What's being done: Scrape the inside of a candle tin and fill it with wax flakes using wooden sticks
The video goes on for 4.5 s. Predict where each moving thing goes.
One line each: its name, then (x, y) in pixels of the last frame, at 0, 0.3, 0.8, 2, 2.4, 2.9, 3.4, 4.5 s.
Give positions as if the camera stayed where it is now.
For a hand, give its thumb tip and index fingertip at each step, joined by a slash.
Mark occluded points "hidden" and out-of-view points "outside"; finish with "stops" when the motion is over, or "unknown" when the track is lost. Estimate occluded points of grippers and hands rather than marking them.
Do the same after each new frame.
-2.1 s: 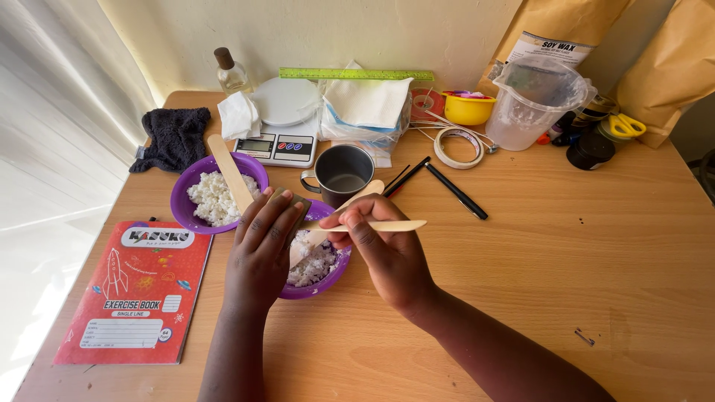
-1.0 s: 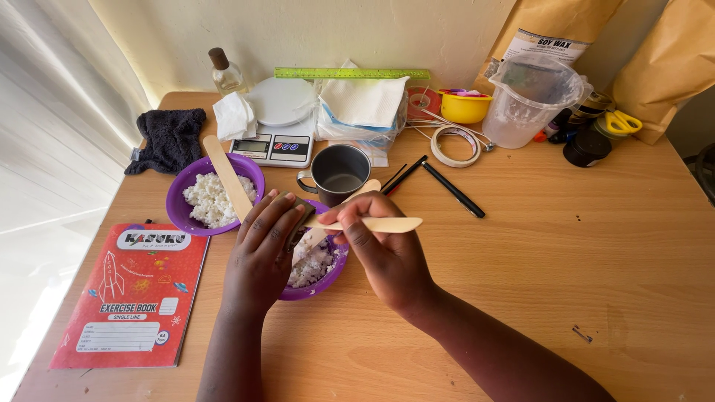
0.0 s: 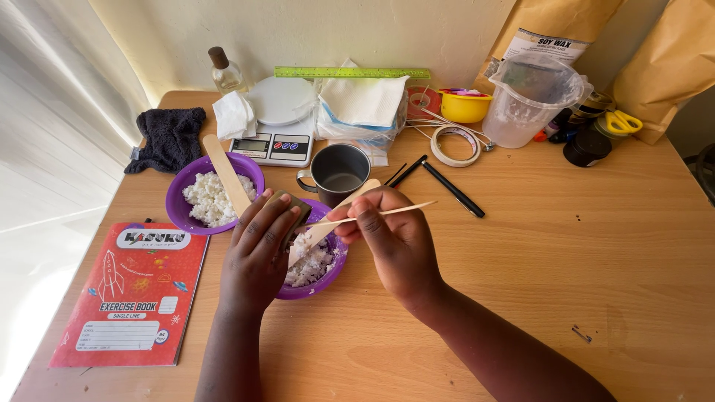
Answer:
small round metal candle tin: (287, 218) (279, 217) (265, 214) (291, 221) (284, 221) (283, 219) (282, 219) (294, 228)
wide wooden craft stick: (369, 216) (369, 224) (363, 244) (355, 234) (367, 223) (356, 231) (343, 243) (408, 203)
left hand: (293, 225)/(301, 208) (273, 220)/(284, 200) (270, 228)/(243, 188) (286, 223)/(295, 206) (282, 218)/(287, 204) (285, 217)/(286, 204) (281, 217)/(286, 202) (315, 247)/(276, 200)
right hand: (357, 201)/(348, 218) (358, 210)/(356, 226) (352, 238)/(351, 248) (341, 226)/(344, 239) (357, 208)/(353, 226) (335, 223)/(341, 236) (323, 245)/(333, 255) (441, 174)/(403, 195)

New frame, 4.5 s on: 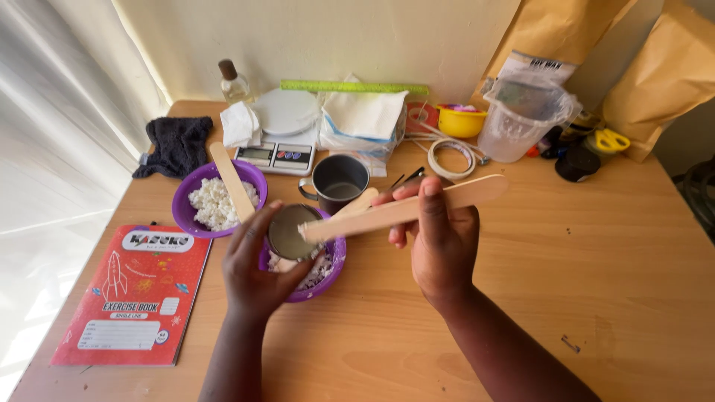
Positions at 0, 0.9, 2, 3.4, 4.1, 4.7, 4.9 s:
small round metal candle tin: (295, 232) (426, 272) (419, 270) stops
wide wooden craft stick: (402, 210) (471, 218) (459, 216) (467, 228) (465, 234) (463, 226) (459, 224)
left hand: (314, 251)/(279, 204) (428, 303)/(428, 252) (432, 307)/(417, 244) (428, 308)/(401, 232) (422, 299)/(412, 250) stops
right hand: (433, 184)/(398, 203) (484, 181)/(457, 208) (461, 179)/(463, 219) (470, 199)/(468, 235) (473, 208)/(466, 244) (465, 197)/(474, 231) (462, 193)/(471, 226)

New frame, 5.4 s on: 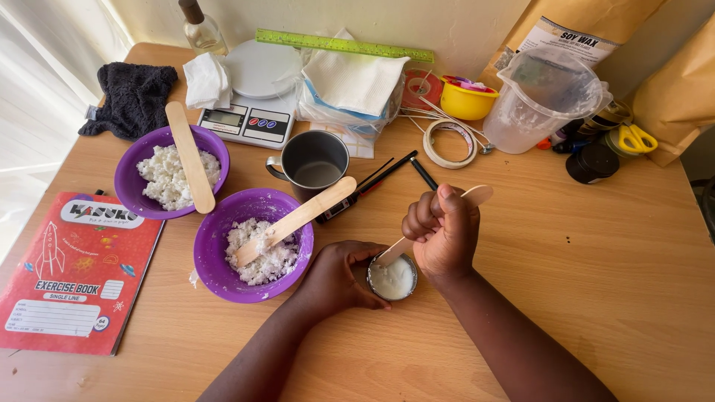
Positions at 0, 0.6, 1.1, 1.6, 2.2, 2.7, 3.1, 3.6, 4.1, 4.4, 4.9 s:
wide wooden craft stick: (432, 226) (421, 222) (437, 246) (431, 263) (431, 241) (422, 223) (406, 218) (385, 231) (447, 273) (441, 284) (443, 279)
left hand: (387, 310)/(391, 254) (391, 318)/(396, 258) (403, 308)/(383, 251) (399, 294)/(383, 257) (393, 300)/(386, 251) (395, 307)/(390, 257) (390, 307)/(388, 264) (378, 325)/(386, 282) (386, 329)/(385, 258) stops
right hand: (438, 186)/(448, 223) (424, 182)/(441, 214) (441, 211)/(438, 252) (425, 242)/(422, 275) (435, 209)/(431, 247) (423, 178)/(432, 217) (399, 181)/(417, 214) (365, 190)/(392, 217) (449, 240)/(449, 280) (440, 259)/(436, 294) (447, 251)/(442, 291)

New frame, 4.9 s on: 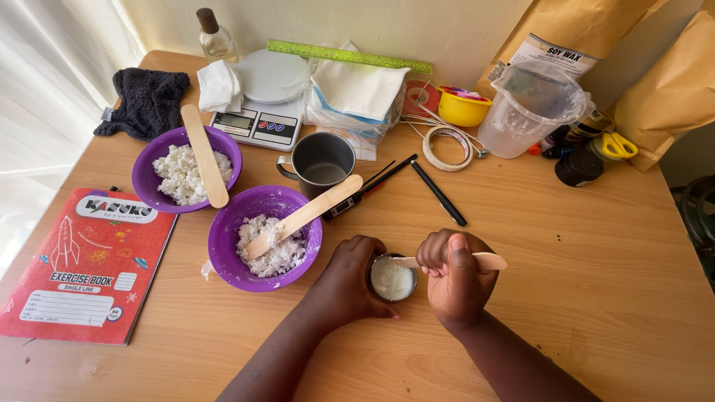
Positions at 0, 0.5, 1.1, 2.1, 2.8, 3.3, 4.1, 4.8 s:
wide wooden craft stick: (447, 262) (439, 265) (438, 239) (438, 242) (438, 235) (443, 237) (436, 224) (438, 225)
left hand: (391, 318)/(386, 253) (399, 302)/(388, 260) stops
right hand: (450, 236)/(445, 274) (439, 247)/(437, 276) (442, 208)/(441, 244) (441, 206)/(439, 244) (449, 199)/(440, 232) (453, 201)/(449, 237) (442, 177)/(440, 210) (452, 174)/(450, 209)

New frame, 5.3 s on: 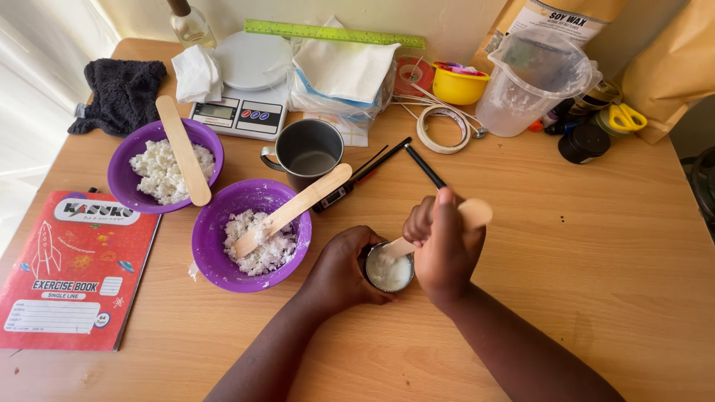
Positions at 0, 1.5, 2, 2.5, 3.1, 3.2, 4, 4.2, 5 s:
left hand: (396, 300)/(381, 248) (393, 305)/(387, 254) (394, 297)/(376, 240) (391, 300)/(384, 248) (380, 318)/(391, 227) (396, 326)/(392, 232) (396, 304)/(390, 247) (395, 304)/(391, 248) (390, 302)/(392, 246)
right hand: (441, 191)/(436, 233) (439, 176)/(448, 213) (434, 207)/(438, 244) (441, 181)/(452, 217) (418, 196)/(430, 231) (423, 195)/(428, 233) (442, 174)/(443, 211) (439, 181)/(431, 223) (438, 174)/(432, 213)

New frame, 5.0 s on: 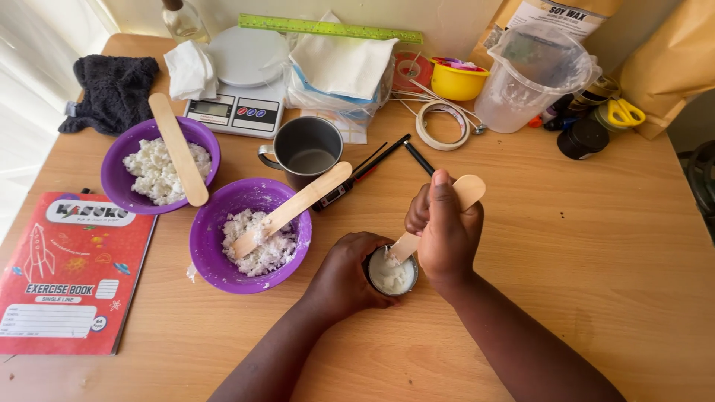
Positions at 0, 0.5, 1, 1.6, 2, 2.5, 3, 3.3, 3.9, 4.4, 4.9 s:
wide wooden craft stick: (436, 219) (435, 222) (435, 231) (429, 220) (432, 229) (436, 219) (446, 228) (414, 234) (431, 216) (428, 223) (427, 222)
right hand: (441, 173)/(436, 211) (456, 167)/(448, 204) (437, 190)/(425, 229) (442, 162)/(439, 200) (430, 185)/(421, 224) (449, 166)/(435, 207) (466, 176)/(449, 218) (400, 191)/(398, 230) (431, 162)/(422, 195) (434, 172)/(425, 202) (445, 166)/(431, 206)

